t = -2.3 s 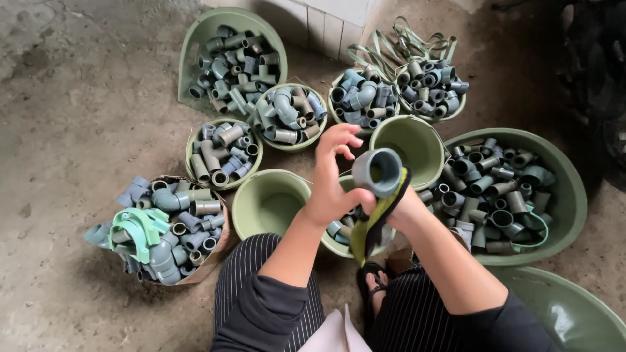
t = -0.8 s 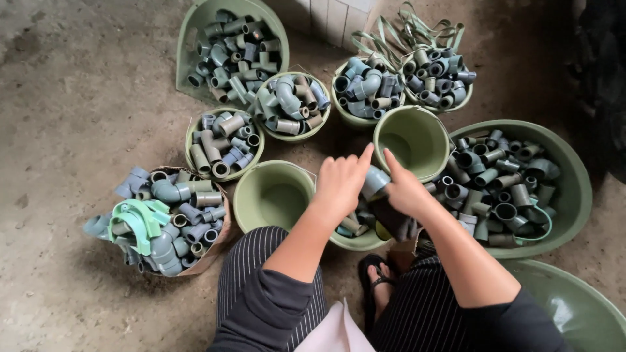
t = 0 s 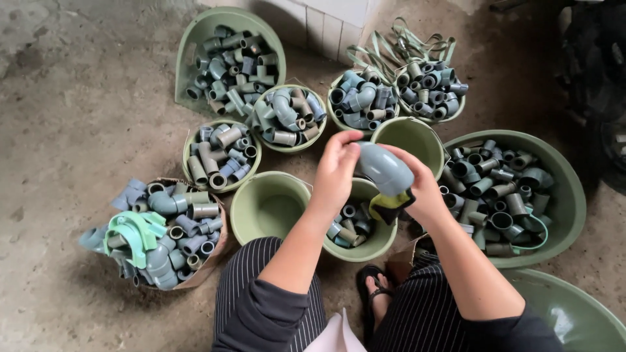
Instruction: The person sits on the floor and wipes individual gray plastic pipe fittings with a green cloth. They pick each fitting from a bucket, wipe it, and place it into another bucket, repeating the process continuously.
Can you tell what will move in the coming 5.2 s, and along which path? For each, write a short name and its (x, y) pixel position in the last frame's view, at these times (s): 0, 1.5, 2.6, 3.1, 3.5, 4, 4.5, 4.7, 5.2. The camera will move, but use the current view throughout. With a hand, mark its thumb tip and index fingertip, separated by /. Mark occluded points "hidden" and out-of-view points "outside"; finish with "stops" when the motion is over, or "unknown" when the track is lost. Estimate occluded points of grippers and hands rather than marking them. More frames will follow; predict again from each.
green and black cloth: (390, 206) (382, 194) (442, 173) (405, 186) (380, 185) (388, 200) (423, 195) (393, 203) (425, 188)
blue-gray elbow pipe fitting: (383, 168) (371, 174) (446, 150) (418, 168) (386, 166) (385, 181) (403, 192) (380, 199) (420, 171)
left hand: (354, 146)/(359, 133) (354, 161)/(356, 166) (376, 177)/(374, 174) (376, 167)/(399, 149) (370, 162)/(360, 133) (364, 165)/(388, 144) (396, 169)/(399, 160) (369, 154)/(367, 141) (401, 169)/(390, 159)
right hand: (373, 183)/(378, 146) (384, 174)/(369, 154) (409, 161)/(422, 123) (400, 168)/(424, 128) (373, 189)/(406, 150) (364, 191)/(392, 153) (386, 184)/(392, 159) (387, 181)/(385, 161) (408, 160)/(405, 139)

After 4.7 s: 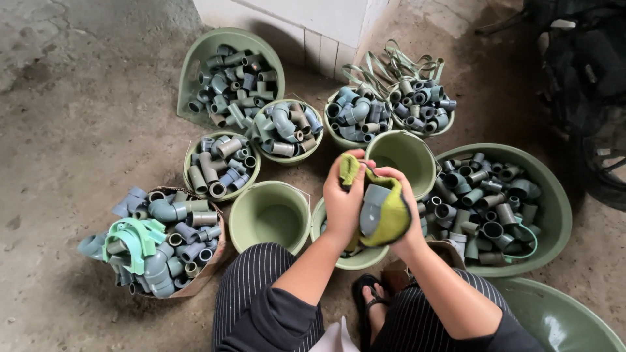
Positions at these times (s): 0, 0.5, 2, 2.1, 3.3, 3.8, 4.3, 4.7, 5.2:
green and black cloth: (385, 210) (415, 196) (390, 214) (393, 211) (401, 179) (380, 202) (396, 191) (392, 214) (400, 191)
blue-gray elbow pipe fitting: (374, 207) (410, 179) (381, 191) (380, 192) (356, 153) (377, 174) (375, 178) (382, 187) (405, 177)
left hand: (362, 164)/(361, 152) (392, 178)/(382, 169) (395, 214)/(388, 175) (389, 216)/(382, 171) (365, 160)/(347, 138) (372, 169)/(376, 183) (385, 198)/(373, 170) (389, 211)/(382, 166) (379, 174)/(388, 188)
right hand: (380, 190)/(378, 172) (399, 171)/(396, 151) (399, 161)/(391, 169) (401, 168)/(392, 174) (376, 188)/(388, 160) (377, 181)/(392, 167) (407, 169)/(404, 162) (407, 161)/(406, 151) (398, 178)/(419, 164)

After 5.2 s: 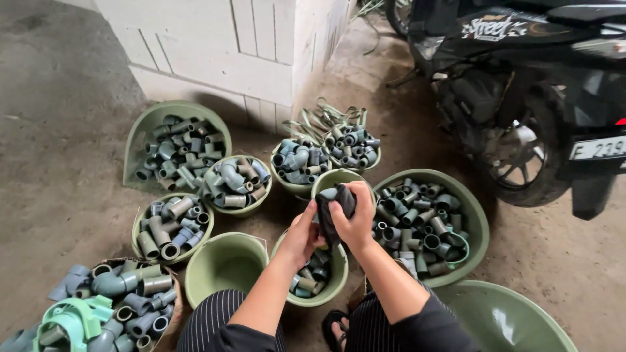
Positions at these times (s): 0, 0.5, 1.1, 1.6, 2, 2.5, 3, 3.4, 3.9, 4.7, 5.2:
green and black cloth: (335, 213) (339, 246) (342, 229) (363, 216) (384, 199) (393, 215) (424, 190) (413, 197) (396, 197) (329, 253) (321, 220)
blue-gray elbow pipe fitting: (328, 197) (332, 225) (329, 218) (338, 211) (318, 253) (318, 246) (318, 246) (318, 246) hidden hidden hidden
left hand: (316, 202)/(327, 213) (339, 238)/(325, 206) (310, 208)/(323, 222) (315, 210)/(319, 231) (319, 259)/(299, 255) (367, 296)/(365, 290) (383, 302)/(380, 299) (380, 307)/(376, 303) (333, 285)/(328, 269) (320, 231)/(314, 210) (318, 221)/(308, 208)
right hand: (331, 202)/(345, 188) (348, 185)/(341, 192) (347, 203)/(355, 225) (388, 196)/(379, 201) (422, 188)/(390, 172) (434, 181)/(419, 214) (439, 180)/(423, 197) (418, 182)/(403, 186) (381, 190)/(371, 181) (327, 217)/(318, 207) (324, 197)/(318, 197)

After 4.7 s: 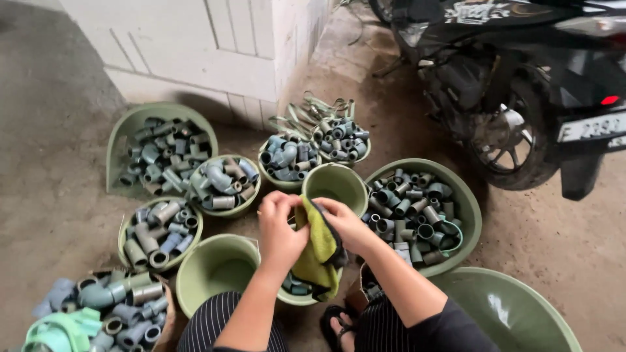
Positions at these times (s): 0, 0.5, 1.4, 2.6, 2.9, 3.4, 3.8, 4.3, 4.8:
green and black cloth: (318, 246) (310, 213) (304, 202) (308, 238) (312, 237) (332, 209) (309, 213) (305, 236) (305, 249)
beige-gray pipe fitting: hidden (294, 212) (295, 201) (297, 213) (301, 200) (285, 201) (291, 209) (299, 219) (289, 209)
left hand: (308, 225)/(300, 204) (305, 215)/(294, 202) (286, 196)/(292, 196) (300, 207)/(298, 210) (302, 207)/(290, 181) (280, 200)/(274, 184) (295, 213)/(295, 184) (295, 213)/(301, 212) (291, 213)/(287, 196)
right hand: (314, 210)/(305, 201) (311, 189)/(306, 191) (330, 193)/(312, 179) (319, 216)/(308, 198) (315, 208)/(305, 210) (318, 217)/(322, 196) (302, 231)/(298, 189) (306, 220)/(306, 214) (314, 204)/(307, 212)

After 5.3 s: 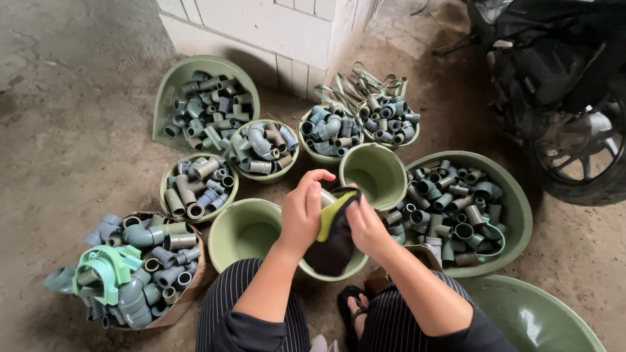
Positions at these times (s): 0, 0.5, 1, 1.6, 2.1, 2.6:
green and black cloth: (334, 235) (337, 225) (357, 249) (374, 214) (360, 202) (365, 220)
beige-gray pipe fitting: (328, 199) (333, 202) (341, 212) (335, 179) (343, 193) (351, 206)
left hand: (312, 185)/(332, 181) (322, 188)/(340, 178) (324, 213)/(349, 179) (311, 177)/(328, 168) (336, 202)/(336, 186) (376, 218)/(369, 184)
right hand: (348, 199)/(345, 189) (356, 217)/(344, 196) (349, 224)/(345, 207) (351, 211)/(355, 186) (377, 177)/(363, 175) (372, 179)/(356, 191)

